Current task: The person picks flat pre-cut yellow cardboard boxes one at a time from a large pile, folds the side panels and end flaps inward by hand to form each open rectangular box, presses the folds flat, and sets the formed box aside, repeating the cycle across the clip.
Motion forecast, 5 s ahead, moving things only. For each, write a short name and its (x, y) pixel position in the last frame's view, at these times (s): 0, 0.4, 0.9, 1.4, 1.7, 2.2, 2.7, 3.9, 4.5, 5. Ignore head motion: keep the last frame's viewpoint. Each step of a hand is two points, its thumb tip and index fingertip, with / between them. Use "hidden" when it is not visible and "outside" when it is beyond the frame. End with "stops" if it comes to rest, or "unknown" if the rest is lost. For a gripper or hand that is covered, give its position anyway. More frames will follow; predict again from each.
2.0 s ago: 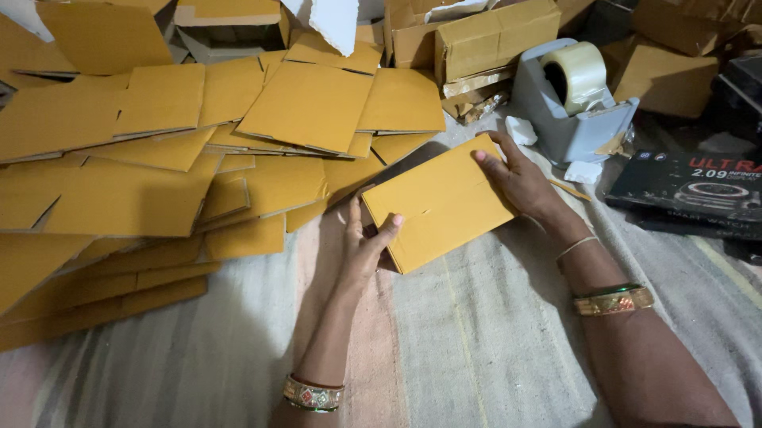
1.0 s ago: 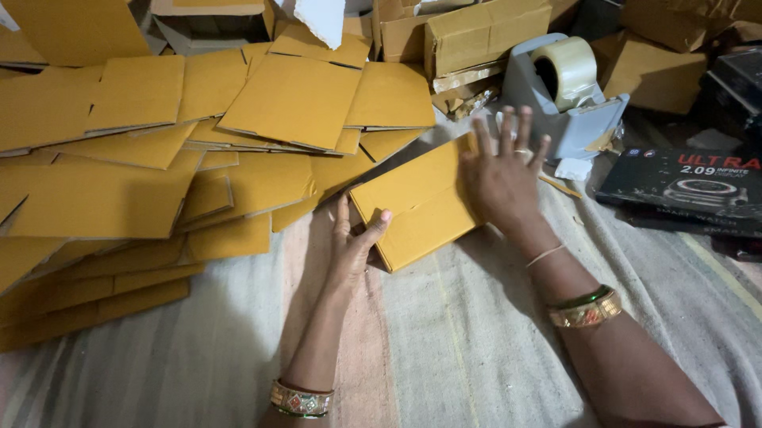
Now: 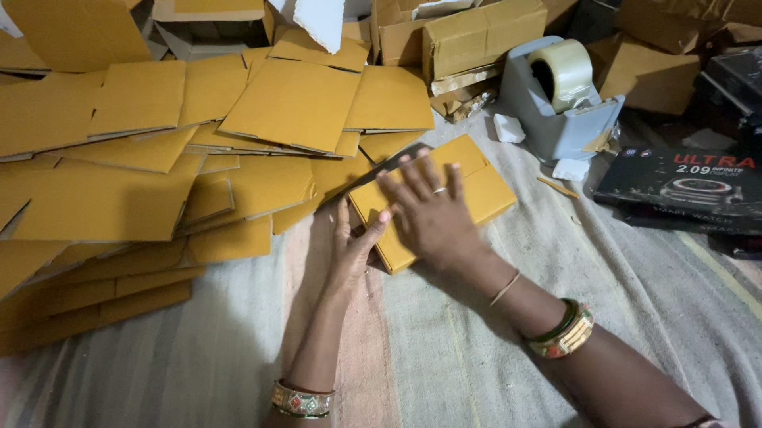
left hand: (387, 217)/(349, 189) (387, 217)/(360, 187) (417, 233)/(355, 179) (523, 231)/(494, 134) (503, 238)/(465, 141) (450, 249)/(389, 165) (396, 206)/(382, 190) (424, 225)/(348, 172) (504, 234)/(479, 135) (452, 253)/(393, 160)
right hand: (399, 208)/(390, 171) (458, 162)/(464, 130) (484, 143)/(467, 142) (500, 138)/(480, 126) (491, 146)/(478, 146) (490, 147)/(478, 144) (491, 147)/(479, 141) (486, 142)/(475, 143) (489, 143)/(476, 140) (487, 144)/(478, 156)

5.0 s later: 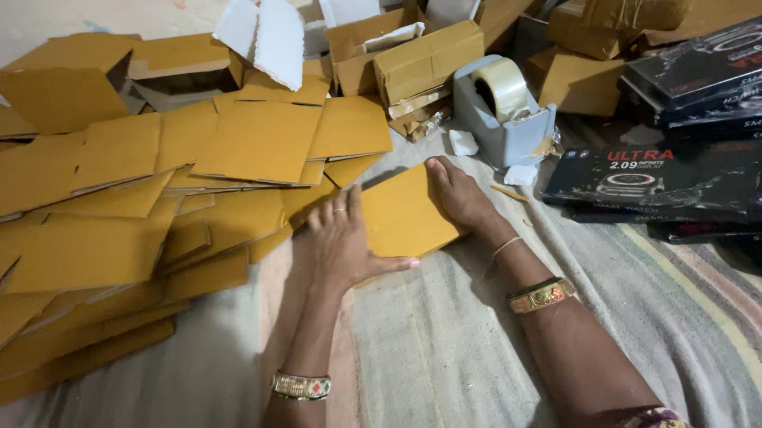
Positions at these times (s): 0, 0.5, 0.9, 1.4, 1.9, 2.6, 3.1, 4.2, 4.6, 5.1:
left hand: (412, 266)/(349, 186) (365, 241)/(362, 224) (359, 231)/(359, 220) (377, 242)/(351, 214) (376, 253)/(356, 224) (375, 255)/(354, 224) (372, 254)/(354, 223) (372, 254)/(352, 225) (370, 252)/(349, 216) (130, 282)/(134, 258)
right hand: (433, 162)/(430, 172) (434, 158)/(427, 155) (357, 223)/(343, 189) (463, 135)/(462, 120) (373, 216)/(378, 216) (395, 188)/(394, 198) (370, 210)/(368, 202) (367, 213)/(363, 205) (448, 144)/(441, 143) (465, 134)/(465, 131)

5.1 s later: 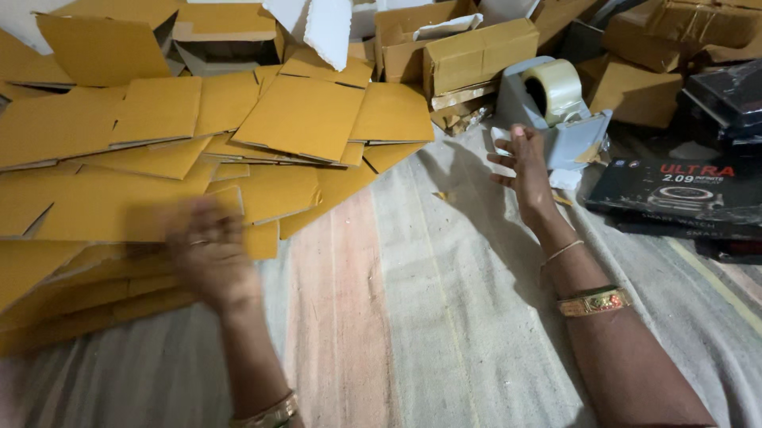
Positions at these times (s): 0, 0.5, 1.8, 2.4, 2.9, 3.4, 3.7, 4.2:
yellow cardboard box: (301, 112) (306, 107) (451, 191) (458, 195) (459, 199) (460, 201) (461, 202) (459, 208)
left hand: (171, 239)/(175, 216) (325, 124)/(325, 137) (399, 235)/(384, 198) (409, 227)/(350, 157) (401, 229)/(366, 161) (421, 233)/(422, 207) (423, 236)/(428, 222) (408, 220)/(408, 216)
right hand: (521, 129)/(515, 128) (489, 144)/(495, 139) (551, 121)/(526, 104) (545, 121)/(519, 123) (542, 122)/(527, 126) (528, 129)/(522, 127) (515, 137)/(509, 126) (487, 182)/(490, 137)

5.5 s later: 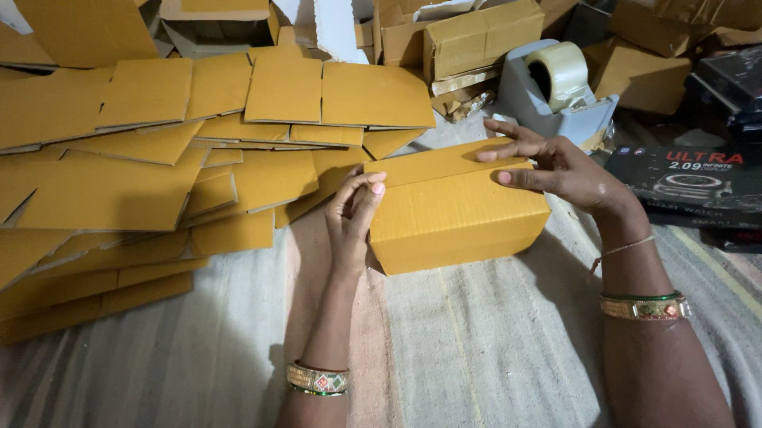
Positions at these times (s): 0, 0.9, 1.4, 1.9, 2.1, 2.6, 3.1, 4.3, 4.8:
left hand: (379, 188)/(381, 180) (387, 195)/(380, 170) (380, 190)/(379, 166) (386, 200)/(380, 179) (387, 201)/(380, 181) (374, 200)/(376, 182) (371, 199)/(374, 181) (449, 164)/(409, 135) (401, 183)/(373, 157)
right hand: (498, 182)/(481, 155) (499, 162)/(477, 138) (494, 162)/(493, 134) (506, 178)/(502, 141) (446, 208)/(433, 161) (490, 166)/(500, 125) (393, 229)/(380, 183) (502, 169)/(499, 137) (498, 162)/(500, 125)

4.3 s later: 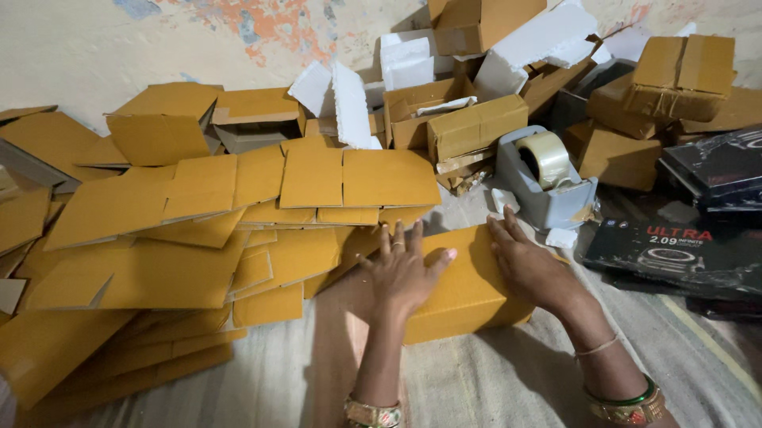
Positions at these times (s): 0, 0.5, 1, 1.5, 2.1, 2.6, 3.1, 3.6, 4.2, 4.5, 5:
yellow cardboard box: (457, 283) (454, 280) (445, 280) (443, 281) (445, 282) (446, 281) (451, 253) (443, 261) (440, 267) (438, 267) (442, 275)
left hand: (452, 249)/(417, 220) (412, 264)/(388, 237) (401, 264)/(379, 236) (401, 274)/(387, 243) (392, 282)/(383, 248) (384, 280)/(391, 286) (402, 285)/(397, 262) (406, 307)/(390, 252) (399, 293)/(395, 284) (400, 295)/(360, 243) (401, 297)/(393, 264)
right hand: (498, 249)/(494, 220) (493, 245)/(494, 211) (484, 244)/(479, 214) (462, 255)/(476, 220) (473, 250)/(472, 221) (481, 248)/(493, 218) (499, 251)/(498, 228) (521, 272)/(496, 251) (495, 259)/(488, 257) (484, 261)/(484, 203) (485, 261)/(473, 231)

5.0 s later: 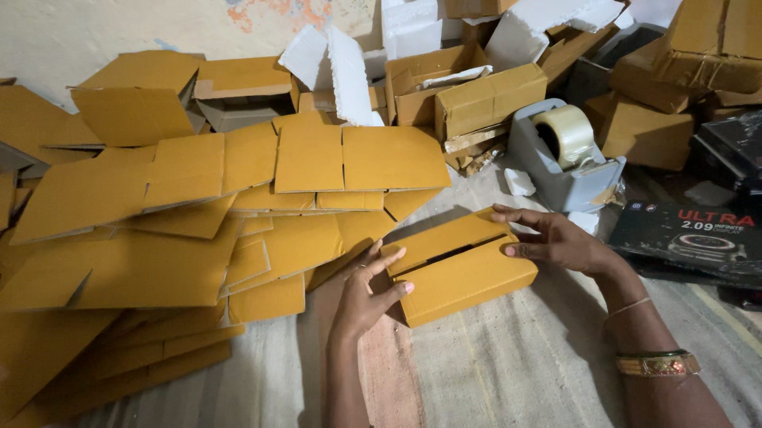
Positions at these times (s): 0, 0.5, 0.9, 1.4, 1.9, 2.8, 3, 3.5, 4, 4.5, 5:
yellow cardboard box: (457, 265) (457, 266) (456, 266) (452, 266) (452, 250) (455, 258) (455, 257) (453, 258) (459, 258) (458, 265) (452, 261)
left hand: (412, 290)/(402, 254) (403, 286)/(396, 286) (397, 273)/(385, 259) (394, 280)/(391, 264) (404, 269)/(371, 248) (425, 262)/(366, 233) (483, 293)/(407, 215) (526, 281)/(495, 195) (472, 309)/(409, 223) (425, 270)/(411, 253) (416, 271)/(411, 264)
right hand: (505, 251)/(490, 218) (503, 242)/(499, 230) (500, 237)/(506, 228) (490, 227)/(506, 236) (503, 212)/(488, 218) (499, 207)/(484, 199) (498, 206)/(484, 198) (506, 203)/(490, 187) (498, 207)/(485, 195) (499, 217)/(486, 194) (489, 230)/(488, 198)

